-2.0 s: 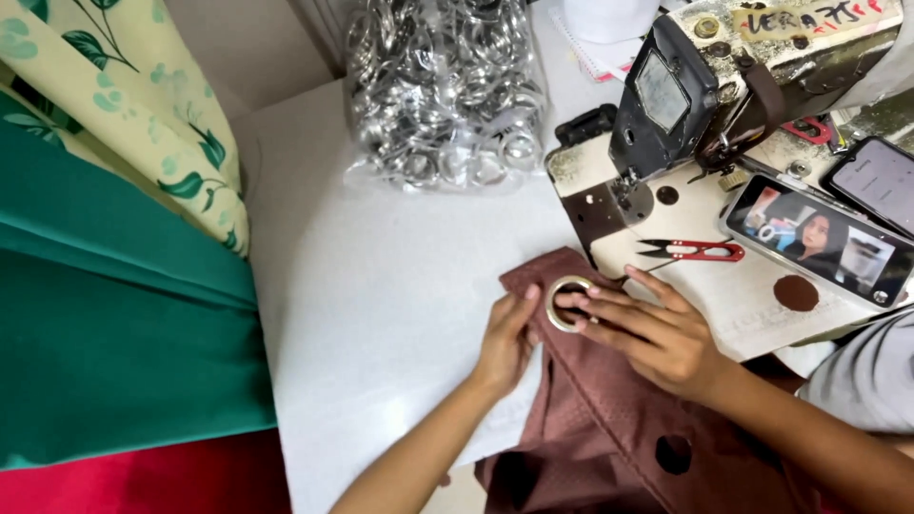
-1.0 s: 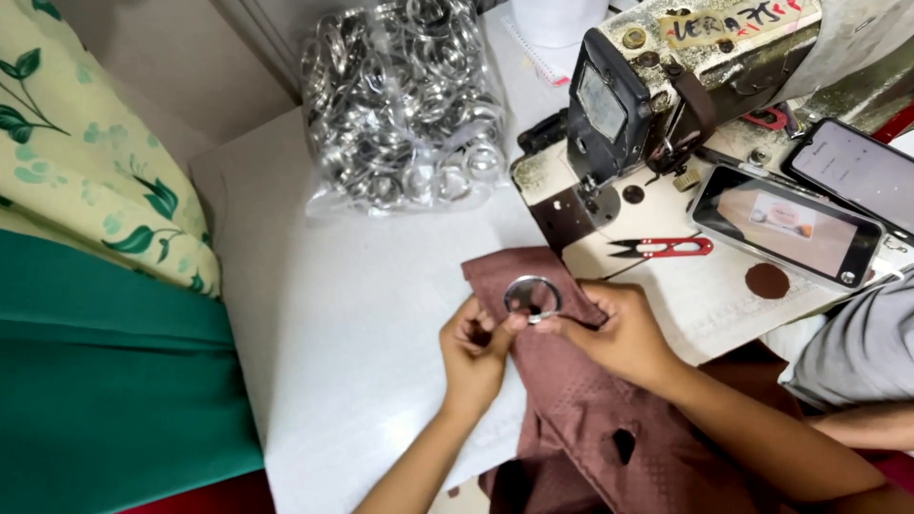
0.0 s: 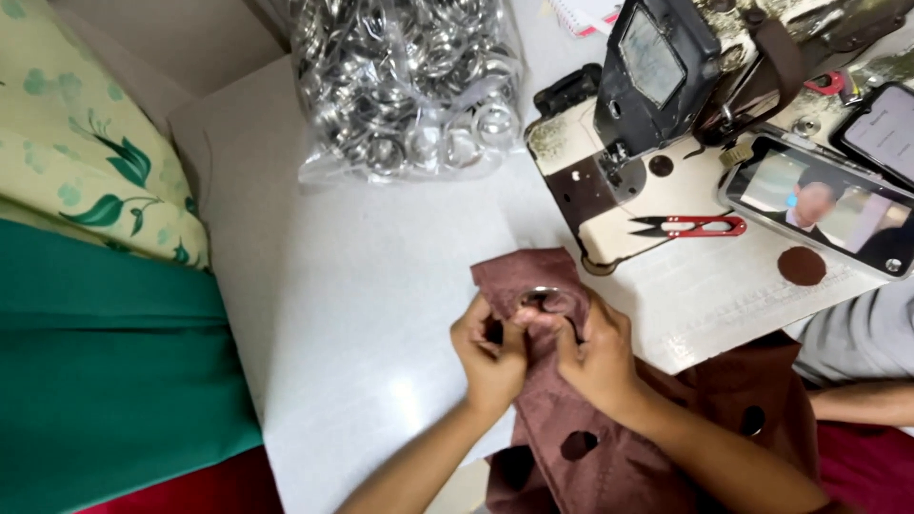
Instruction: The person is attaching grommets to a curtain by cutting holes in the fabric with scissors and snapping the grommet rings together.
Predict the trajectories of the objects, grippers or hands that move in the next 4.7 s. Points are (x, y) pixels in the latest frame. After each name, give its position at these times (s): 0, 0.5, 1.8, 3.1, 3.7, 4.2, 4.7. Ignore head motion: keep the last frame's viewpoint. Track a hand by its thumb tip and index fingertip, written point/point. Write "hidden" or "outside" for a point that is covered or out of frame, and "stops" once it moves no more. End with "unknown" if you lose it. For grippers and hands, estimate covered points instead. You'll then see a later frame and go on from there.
brown curtain: (586, 428) (609, 421) (615, 410) (625, 427) (624, 425) (598, 402) (532, 355)
silver grommet ring: (541, 301) (556, 280) (568, 297) hidden hidden (515, 280) (365, 193)
left hand: (530, 301)/(519, 320) (556, 301)/(534, 304) (552, 313)/(532, 332) (519, 335)/(537, 337) (538, 314)/(543, 322) (500, 287)/(494, 283) (538, 441)/(547, 425)
right hand: (551, 311)/(557, 302) (556, 308)/(566, 291) (588, 295)/(590, 274) (567, 345)/(582, 329) (578, 313)/(568, 300) (530, 284)/(560, 288) (384, 191)/(403, 190)

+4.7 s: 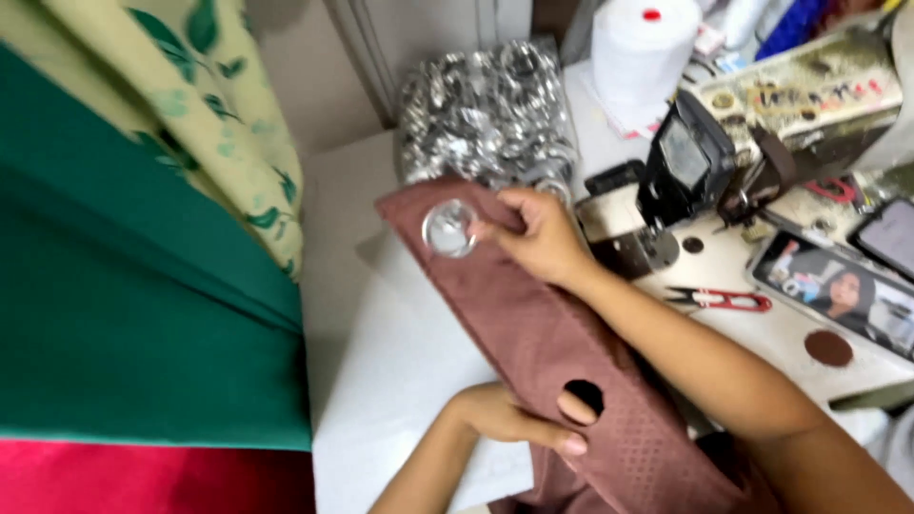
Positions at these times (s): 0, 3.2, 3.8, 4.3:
brown curtain: (578, 371) (477, 276) (566, 386) (596, 397)
silver grommet ring: (450, 228) (448, 274) stops
silver grommet ring: hidden (527, 277) (531, 310) (526, 288)
left hand: (578, 450)/(587, 441) (506, 275)/(495, 265) (520, 299)/(507, 302) (520, 305)/(499, 313)
right hand: (470, 225)/(484, 226) (548, 272)/(544, 274) (539, 303)/(536, 299) (529, 301)/(543, 287)

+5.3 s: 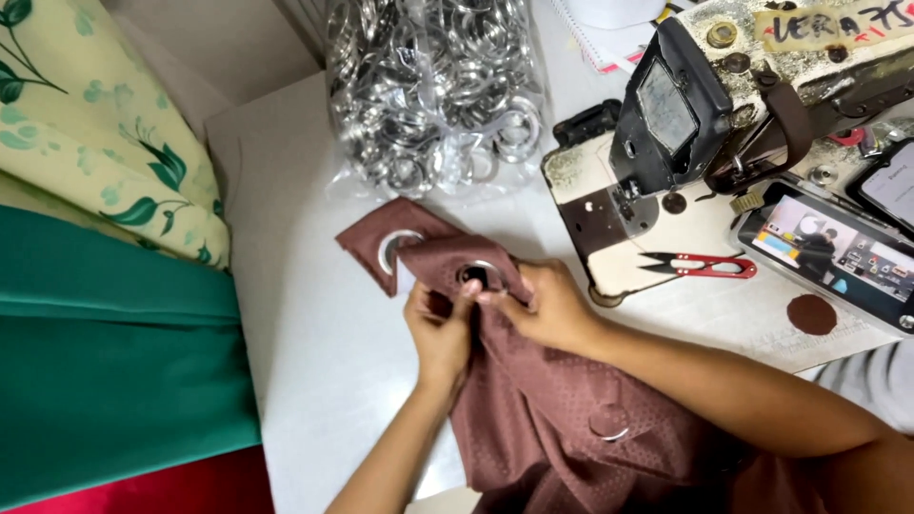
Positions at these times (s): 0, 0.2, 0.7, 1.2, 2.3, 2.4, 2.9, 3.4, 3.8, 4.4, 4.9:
brown curtain: (564, 393) (560, 392) (562, 392) (562, 395) (544, 423) (548, 411) (504, 404) (579, 399) (577, 411) (568, 422) (569, 419)
silver grommet ring: (480, 280) (478, 280) (474, 283) (477, 278) (400, 264) (352, 253) (265, 282) (377, 277) stops
silver grommet ring: hidden hidden hidden hidden hidden hidden hidden hidden (506, 199) (562, 353) (558, 335)
left hand: (472, 282)/(456, 273) (471, 282)/(450, 272) (443, 270)/(443, 276) (465, 274)/(467, 266) (474, 345)/(413, 327) (513, 388)/(448, 372) (341, 282)/(345, 284) (557, 361)/(547, 304) (561, 359)/(542, 370) (506, 322)/(546, 318) (547, 344)/(546, 307)
right hand: (488, 298)/(507, 302) (490, 293)/(513, 301) (478, 288)/(503, 298) (483, 266)/(510, 290) (436, 242)/(464, 271) (399, 227)/(417, 249) (467, 138)/(469, 125) (485, 186)/(485, 180) (498, 211)/(499, 200) (595, 385)/(563, 374) (552, 383)/(550, 362)

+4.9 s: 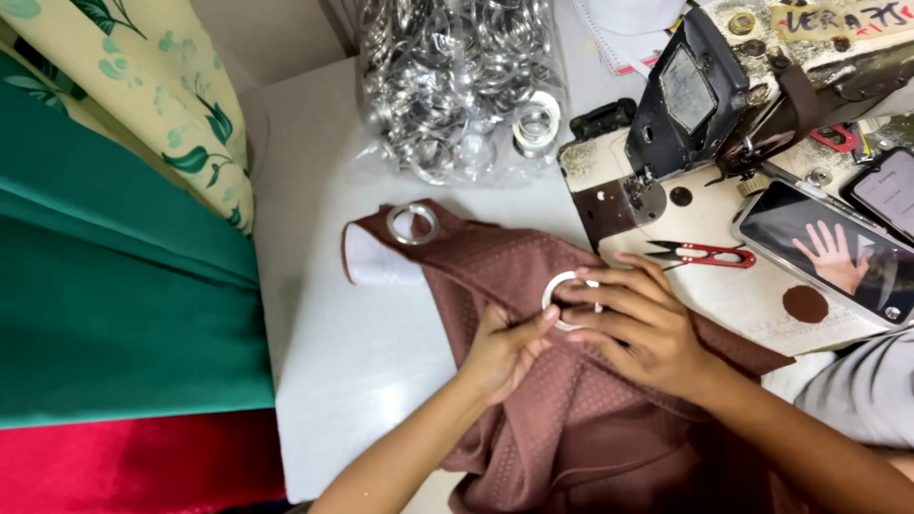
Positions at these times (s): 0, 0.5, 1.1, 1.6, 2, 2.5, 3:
silver grommet ring: (571, 301) (575, 305) (564, 295) (553, 281) (541, 272) (533, 274) (526, 295)
left hand: (558, 314)/(558, 282) (561, 311)/(569, 291) (539, 297)/(538, 266) (542, 301)/(529, 290) (527, 283)/(510, 316) (533, 293)/(508, 312) (515, 276)/(500, 257)
right hand: (568, 337)/(567, 318) (594, 390)/(594, 384) (579, 304)/(594, 311) (568, 280)/(585, 290) (546, 291)/(576, 297) (546, 269)/(581, 298) (524, 276)/(546, 287)

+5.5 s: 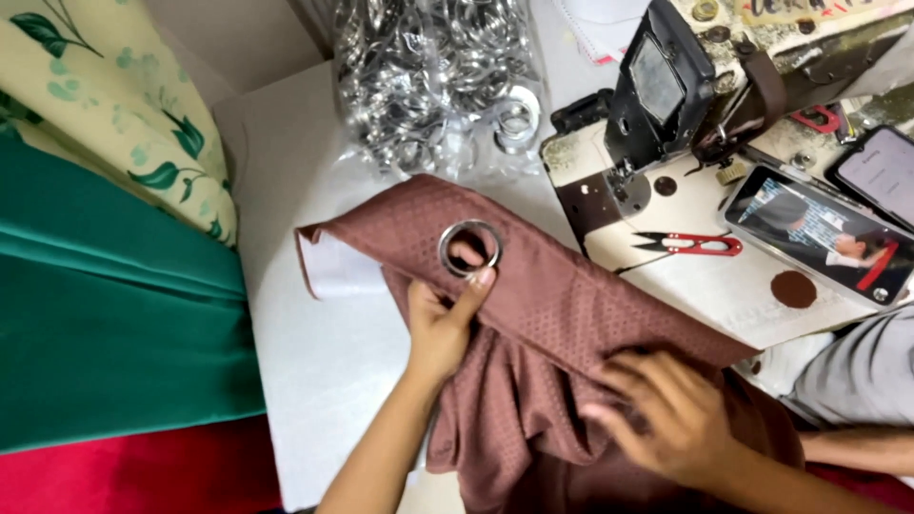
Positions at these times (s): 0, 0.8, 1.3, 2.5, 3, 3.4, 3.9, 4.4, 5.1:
brown curtain: (557, 357) (558, 358) (540, 331) (541, 343) stops
silver grommet ring: hidden hidden hidden (525, 167) (495, 182) (483, 247) (481, 241) (464, 237) (457, 248)
left hand: (486, 268)/(480, 265) (392, 279)/(361, 258) (450, 242)/(429, 222) (426, 241)/(427, 210) (438, 239)/(444, 216) (442, 245)/(455, 228) (466, 255)/(463, 228) (461, 248)/(443, 250) (455, 252)/(438, 247)
right hand: (578, 413)/(595, 392) (371, 242)/(366, 215) (437, 178)/(438, 179) (531, 198)/(524, 179) (509, 167)/(509, 147) (490, 234)/(497, 218) (478, 220)/(495, 199) (469, 266)/(486, 254) (464, 258)/(487, 267)

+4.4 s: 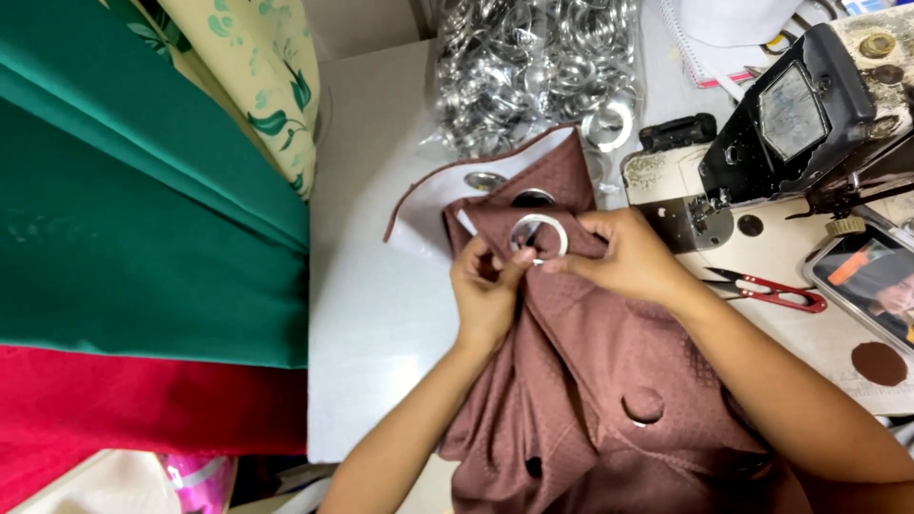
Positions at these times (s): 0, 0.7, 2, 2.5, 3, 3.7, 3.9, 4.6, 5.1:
brown curtain: (593, 360) (590, 359) (583, 367) (584, 374) (602, 374) (542, 353) (562, 377) (539, 345) (533, 342)
silver grommet ring: (538, 240) (528, 249) (526, 250) (532, 250) (529, 251) (403, 210) (447, 246) hidden hidden
left hand: (530, 249)/(511, 249) (521, 253)/(504, 244) (493, 225)/(503, 230) (501, 225)/(506, 229) (498, 224)/(504, 225) (323, 252)/(336, 206) (439, 317)/(453, 303) (466, 211)/(468, 196) (473, 235)/(503, 216)
right hand: (540, 270)/(560, 261) (538, 261)/(560, 274) (590, 314)/(580, 291) (571, 381)/(572, 393) outside (592, 409)/(621, 355) (537, 268)/(567, 214) (512, 311)/(505, 275) (575, 181)/(563, 164)

